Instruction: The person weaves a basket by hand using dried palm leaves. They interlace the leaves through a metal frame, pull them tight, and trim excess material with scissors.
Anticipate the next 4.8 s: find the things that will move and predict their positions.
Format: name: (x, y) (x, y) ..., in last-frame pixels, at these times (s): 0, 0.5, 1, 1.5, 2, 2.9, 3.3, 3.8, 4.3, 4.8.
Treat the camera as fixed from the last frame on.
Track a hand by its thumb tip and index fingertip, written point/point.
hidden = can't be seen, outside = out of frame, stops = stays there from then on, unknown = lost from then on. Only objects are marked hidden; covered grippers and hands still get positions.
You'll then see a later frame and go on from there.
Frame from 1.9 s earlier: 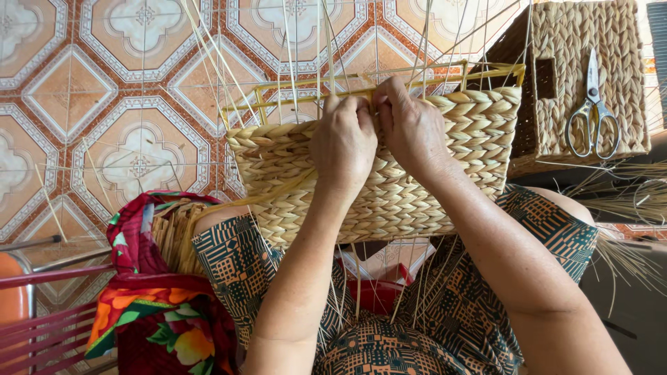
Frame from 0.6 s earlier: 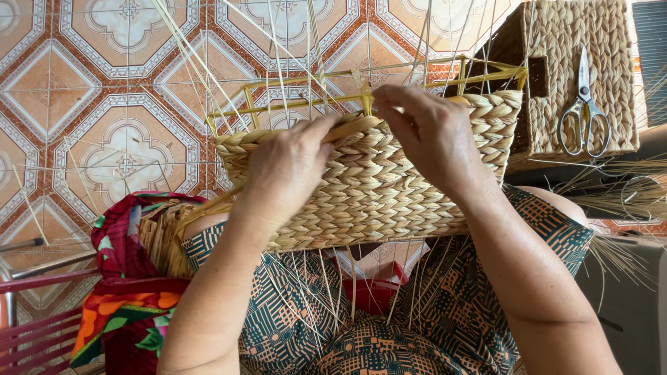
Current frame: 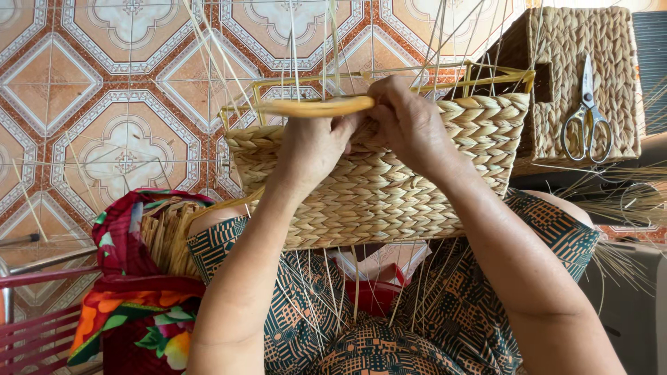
short thick dried leaf strip: (313, 106) (262, 132) (257, 138) (242, 130) (309, 160) (213, 158) (265, 85) (318, 108) (285, 130) (258, 134)
long yellow dried leaf strip: (245, 199) (321, 166) (242, 179) (229, 118) (164, 152) (200, 186) (212, 191) (262, 173) (304, 158) (177, 192)
left hand: (358, 115)/(356, 111) (308, 127)/(304, 123) (326, 139)/(324, 126) (341, 116)/(332, 104) (292, 93)/(317, 81) (296, 140)/(305, 123) (325, 113)/(316, 106) (331, 141)/(330, 137) (278, 144)/(270, 126) (291, 135)/(279, 125)
right hand: (373, 105)/(375, 96) (365, 113)/(358, 109) (372, 105)/(373, 96) (355, 103)/(359, 94) (354, 101)/(351, 100) (350, 106)/(351, 102) (337, 105)/(340, 101) (341, 103)/(339, 103) (334, 104)/(340, 100) (315, 133)/(312, 112)

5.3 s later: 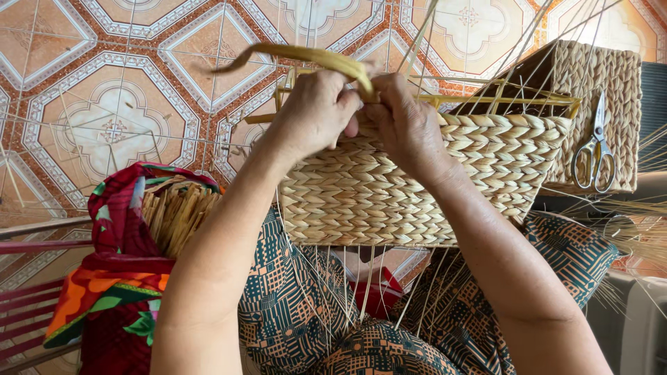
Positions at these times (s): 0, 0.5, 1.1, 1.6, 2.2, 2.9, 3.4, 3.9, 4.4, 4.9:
short thick dried leaf strip: (263, 119) (293, 120) (332, 121) hidden hidden hidden hidden hidden (288, 119) (295, 101)
long yellow dried leaf strip: (297, 54) (345, 29) (218, 159) (315, 96) (237, 149) (329, 132) (299, 109) (274, 57) (213, 71) (166, 169)
left hand: (356, 92)/(359, 93) (323, 122)/(342, 84) (315, 139)/(306, 121) (327, 113)/(298, 98) (356, 114)/(348, 112) (306, 148)/(296, 114) (299, 129)/(282, 110) (317, 66)/(310, 64) (285, 120)/(249, 66) (292, 131)/(283, 112)
right hand: (372, 102)/(375, 90) (360, 104)/(354, 97) (360, 100)/(367, 90) (342, 110)/(344, 101) (356, 97)/(356, 96) (341, 99)/(353, 91) (320, 110)/(323, 100) (347, 85)/(346, 85) (325, 108)/(319, 103) (340, 81)/(343, 78)

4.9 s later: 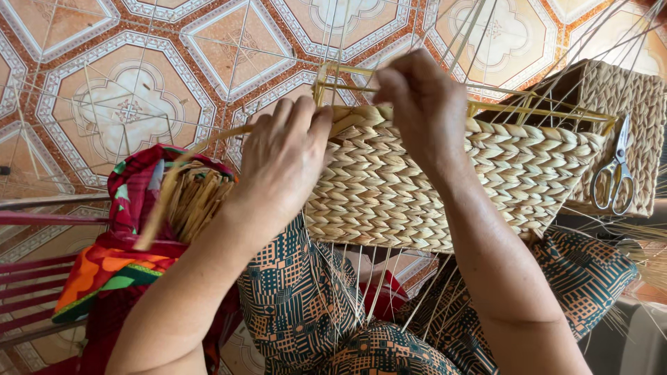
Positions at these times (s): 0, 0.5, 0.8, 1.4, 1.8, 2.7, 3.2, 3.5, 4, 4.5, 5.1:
short thick dried leaf strip: (331, 96) (338, 81) (343, 77) (316, 109) (310, 97) (310, 97) (310, 97) (335, 94) hidden hidden (311, 101)
long yellow dried leaf strip: (193, 154) (238, 146) (264, 142) (313, 133) (268, 174) (268, 174) (268, 174) (268, 179) (273, 179) (286, 194) (234, 186)
long tan dried leaf strip: hidden hidden hidden hidden hidden hidden (105, 181) (131, 120) (194, 144) (197, 167) (141, 192)
left hand: (320, 127)/(313, 106) (321, 97)/(325, 86) (350, 101)/(342, 95) (305, 108)/(302, 111) (186, 153)/(188, 149) (183, 145)/(174, 141) outside (329, 93)/(331, 82) (333, 121)/(338, 105) (336, 111)/(327, 104) (288, 124)/(288, 126)
right hand: (374, 80)/(378, 78) (349, 91)/(352, 85) (354, 87)/(353, 83) (340, 92)/(344, 87) (430, 146)/(424, 143) (425, 208)/(415, 204) (398, 150)/(388, 139) (353, 94)/(353, 73) (358, 126)/(364, 122) (353, 99)/(355, 101) (342, 100)/(345, 89)

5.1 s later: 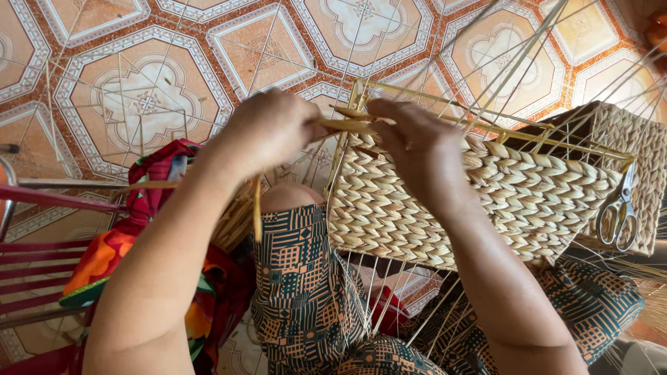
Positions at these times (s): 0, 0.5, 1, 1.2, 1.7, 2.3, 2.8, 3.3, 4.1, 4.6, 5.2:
long yellow dried leaf strip: (257, 187) (328, 76) (313, 31) (306, 29) (326, 32) (338, 60) (365, 108) (328, 85) (260, 55) (308, 28) (310, 31)
long tan dried leaf strip: (167, 184) (208, 191) (226, 214) (228, 202) (230, 198) (228, 193) (230, 192) (236, 194) (235, 160) (239, 121) (292, 100)
left hand: (319, 132)/(317, 134) (359, 110)/(365, 95) (320, 84)/(341, 100) (330, 94)/(345, 108) (357, 97)/(362, 92) (375, 91)/(375, 104) (347, 83)/(363, 89) (293, 58)/(297, 56) (354, 168)/(336, 145) (358, 107)/(344, 102) (341, 87)/(350, 92)
right hand: (382, 115)/(386, 105) (374, 105)/(379, 97) (373, 101)/(386, 92) (370, 100)/(377, 95) (382, 137)/(369, 100) (379, 108)/(378, 89) (393, 104)/(383, 88) (423, 112)/(412, 104) (335, 75)/(339, 78) (348, 71)/(346, 68) (345, 79)/(341, 75)

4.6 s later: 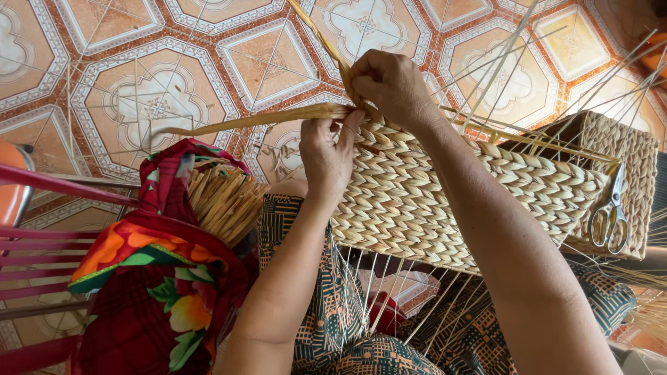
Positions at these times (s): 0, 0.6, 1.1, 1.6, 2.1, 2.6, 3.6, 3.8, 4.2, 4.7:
long yellow dried leaf strip: (318, 36) (319, 40) (290, 74) (308, 68) (306, 63) (292, 98) (283, 104) (286, 104) (293, 109) (292, 123)
long tan dried leaf strip: (250, 121) (300, 103) (315, 110) (389, 113) (381, 112) (375, 108) (369, 107) (375, 107) (390, 106) (405, 87)
left hand: (361, 111)/(348, 105) (346, 92)/(354, 97) (356, 103)/(371, 109) (370, 106)/(374, 101) (367, 104)/(363, 92) (358, 89)/(361, 85) (357, 87)/(362, 79) (358, 88)/(366, 79) (364, 93)/(365, 86) (367, 95)/(361, 95)
right hand: (353, 77)/(351, 75) (350, 84)/(347, 80) (391, 93)/(384, 101) (414, 99)/(380, 104) (392, 120)/(391, 101) (386, 109)/(391, 100) (379, 110)/(387, 100) (380, 122)/(389, 106) (395, 118)/(408, 97) (393, 114)/(414, 88)

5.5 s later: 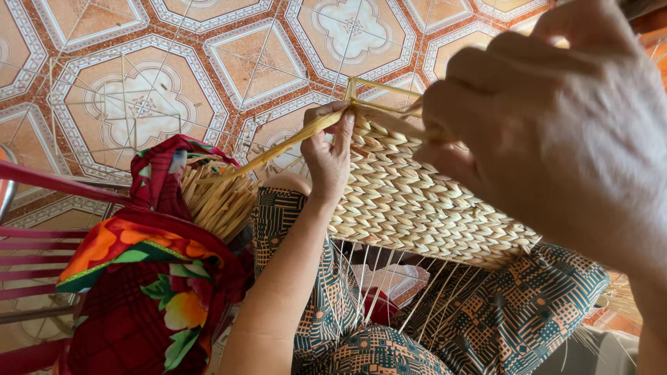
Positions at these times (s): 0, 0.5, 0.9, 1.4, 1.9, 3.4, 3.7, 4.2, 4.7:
long yellow dried leaf strip: (276, 150) (270, 158) (372, 162) (431, 51) (478, 103) (389, 120) (394, 137) (412, 169) (409, 164)
long tan dried leaf strip: (401, 126) (434, 160) (412, 253) (408, 247) (423, 246) (507, 65) (512, 139) (470, 155) (469, 167)
left hand: (351, 110)/(344, 105) (353, 114)/(348, 105) (360, 116)/(362, 109) (362, 101)/(358, 97) (375, 117)/(372, 108) (379, 105)/(372, 104) (371, 105)/(371, 103) (382, 121)/(387, 117) (371, 104)/(366, 95)
right hand: (423, 162)/(461, 130) (487, 227)/(487, 208) (401, 176)/(390, 172) (374, 124)/(371, 118) (408, 116)/(408, 105) (416, 128)/(415, 120) (412, 104)/(407, 100) (434, 151)/(444, 130) (431, 170)/(437, 147)

